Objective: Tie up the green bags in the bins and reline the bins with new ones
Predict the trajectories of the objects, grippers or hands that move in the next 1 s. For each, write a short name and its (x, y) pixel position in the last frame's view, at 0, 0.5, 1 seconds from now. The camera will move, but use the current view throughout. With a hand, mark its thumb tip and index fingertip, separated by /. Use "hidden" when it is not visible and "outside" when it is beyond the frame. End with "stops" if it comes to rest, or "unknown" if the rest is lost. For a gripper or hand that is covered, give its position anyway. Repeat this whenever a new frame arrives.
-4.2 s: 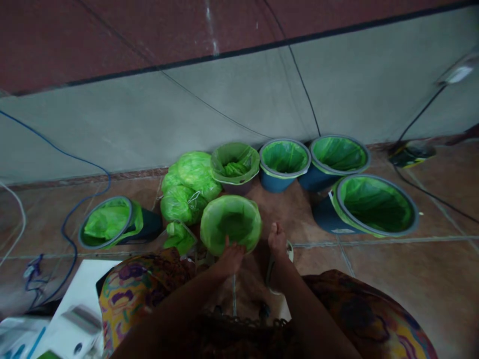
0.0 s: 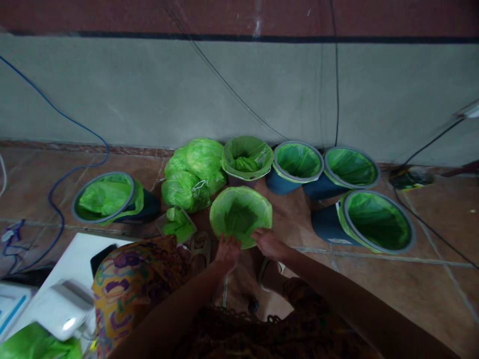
left hand: (237, 249)/(240, 244) (248, 249)/(250, 246) (241, 255)/(245, 249)
right hand: (258, 240)/(253, 240) (279, 207)/(275, 209) unknown

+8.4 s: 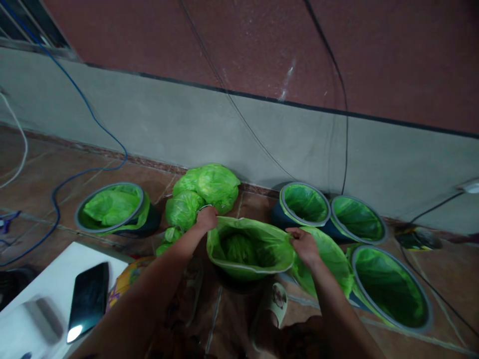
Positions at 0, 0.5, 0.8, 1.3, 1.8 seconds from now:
green drawstring bag with scraps: (249, 249) (254, 259) (254, 264) (249, 269) (252, 262)
left hand: (214, 220)/(218, 219) (220, 210)/(228, 207) (232, 214)/(236, 214) (227, 250)/(222, 245) (219, 229)/(218, 231)
right hand: (291, 242)/(284, 232) (295, 266)/(287, 258) (263, 252)/(265, 237) (277, 244)/(274, 245) (274, 249)/(276, 256)

